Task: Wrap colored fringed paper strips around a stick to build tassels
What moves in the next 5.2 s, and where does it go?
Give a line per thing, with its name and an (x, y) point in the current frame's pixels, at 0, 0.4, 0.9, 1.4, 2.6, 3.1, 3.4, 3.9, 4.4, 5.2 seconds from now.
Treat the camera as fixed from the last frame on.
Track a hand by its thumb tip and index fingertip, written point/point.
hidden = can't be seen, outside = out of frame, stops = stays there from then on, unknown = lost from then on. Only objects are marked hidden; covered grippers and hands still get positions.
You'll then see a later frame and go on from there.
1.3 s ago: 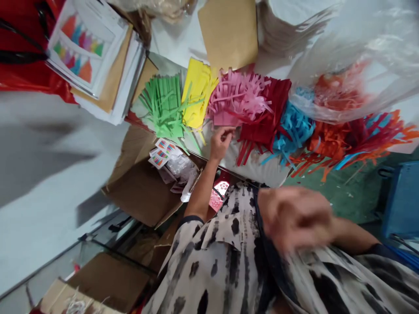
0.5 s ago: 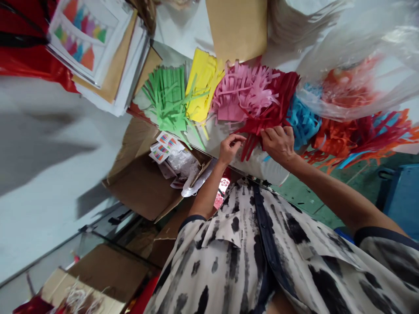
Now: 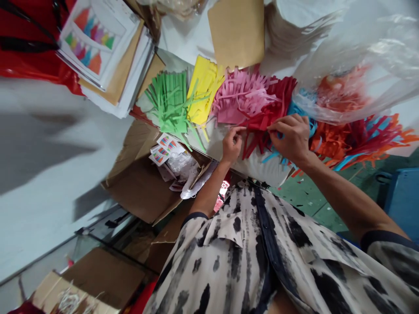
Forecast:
red fringed paper sheet: (263, 119) (266, 117) (290, 143) (299, 213) (268, 168) (269, 168) (270, 169) (273, 171) (274, 171) (277, 171)
left hand: (240, 136)/(245, 129) (252, 126)/(252, 121) (264, 153)/(263, 139) (332, 221)/(306, 200) unknown
right hand: (271, 129)/(267, 129) (274, 124)/(270, 127) (325, 142)/(314, 142) (334, 200)/(292, 189) (277, 181)/(273, 177) (277, 180)/(274, 177) (279, 180)/(276, 180) (277, 186)/(276, 177) (282, 174)/(282, 177) (280, 170)/(282, 174)

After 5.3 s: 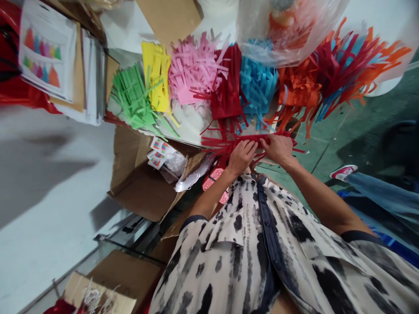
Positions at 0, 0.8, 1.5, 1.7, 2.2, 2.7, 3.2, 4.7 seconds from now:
left hand: (254, 154)/(259, 145) (237, 154)/(242, 147) (254, 149)/(256, 143) (248, 145)/(251, 141) (243, 139)/(240, 141) (243, 139)/(239, 139) (241, 141)/(240, 139) (253, 144)/(254, 141)
right hand: (263, 139)/(268, 141) (266, 150)/(261, 146) (263, 146)/(261, 146) (264, 142)/(262, 141) (264, 138)/(267, 139) (266, 138)/(266, 133) (263, 147)/(256, 139) (259, 143)/(258, 141)

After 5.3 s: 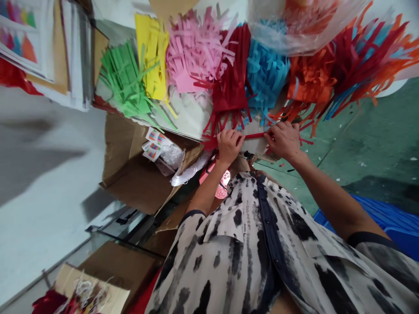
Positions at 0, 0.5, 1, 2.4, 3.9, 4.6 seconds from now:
red fringed paper sheet: (254, 136) (254, 135) (255, 136) (256, 135) (258, 126) (255, 125)
left hand: (244, 136)/(241, 138) (243, 135)/(240, 136) (241, 141)/(248, 138) (250, 135)/(246, 135) (257, 128)/(256, 134) (279, 92)/(265, 92)
right hand: (265, 134)/(268, 135) (264, 133)/(267, 133) (265, 142)/(258, 138) (263, 133)/(265, 134) (263, 128)/(258, 132) (277, 70)/(267, 83)

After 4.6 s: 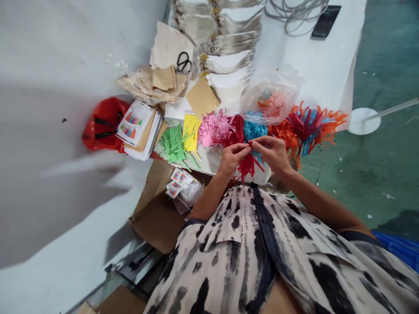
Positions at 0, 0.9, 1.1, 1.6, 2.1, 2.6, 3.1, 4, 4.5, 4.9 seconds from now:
red fringed paper sheet: (247, 162) (240, 159) (239, 154) (239, 145) (240, 147) (237, 144) (244, 146) (273, 156) (328, 106) (308, 123)
left hand: (254, 149)/(250, 147) (248, 148)/(245, 147) (246, 141)/(243, 141) (243, 127)/(241, 130) (244, 129)/(242, 132) (245, 129)/(244, 134) (251, 131)/(245, 129) (271, 158)/(268, 166) (277, 167)/(277, 171) (246, 168)/(249, 171)

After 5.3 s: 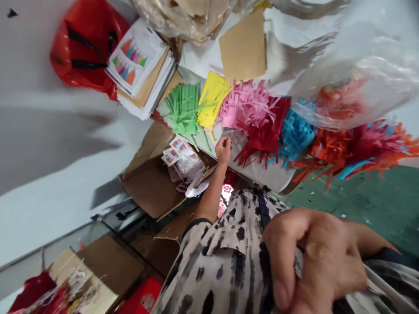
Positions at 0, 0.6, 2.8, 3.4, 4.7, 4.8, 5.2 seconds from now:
pink fringed paper sheet: (242, 106) (240, 109) hidden (292, 193) (273, 169) (272, 170) (272, 173)
left hand: (230, 136)/(231, 139) (221, 132)/(223, 135) (222, 111)/(223, 113) (306, 194)/(293, 186) (264, 184)/(272, 177) (264, 184)/(272, 177) (260, 179)/(267, 177)

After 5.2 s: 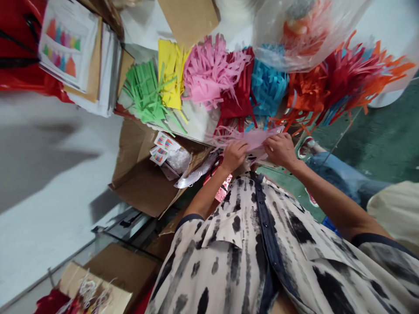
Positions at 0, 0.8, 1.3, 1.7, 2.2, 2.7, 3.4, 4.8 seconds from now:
left hand: (244, 151)/(251, 147) (243, 139)/(241, 141) (253, 147)/(257, 141) (251, 146)/(256, 141) (255, 155)/(259, 143) (245, 151)/(250, 144) (252, 147)/(257, 141) (243, 132)/(241, 131)
right hand: (265, 146)/(262, 145) (263, 136)/(266, 138) (262, 135)/(266, 137) (296, 135)/(293, 129) (275, 153)/(269, 145) (263, 149)/(256, 143) (259, 146)/(256, 138) (264, 133)/(267, 132)

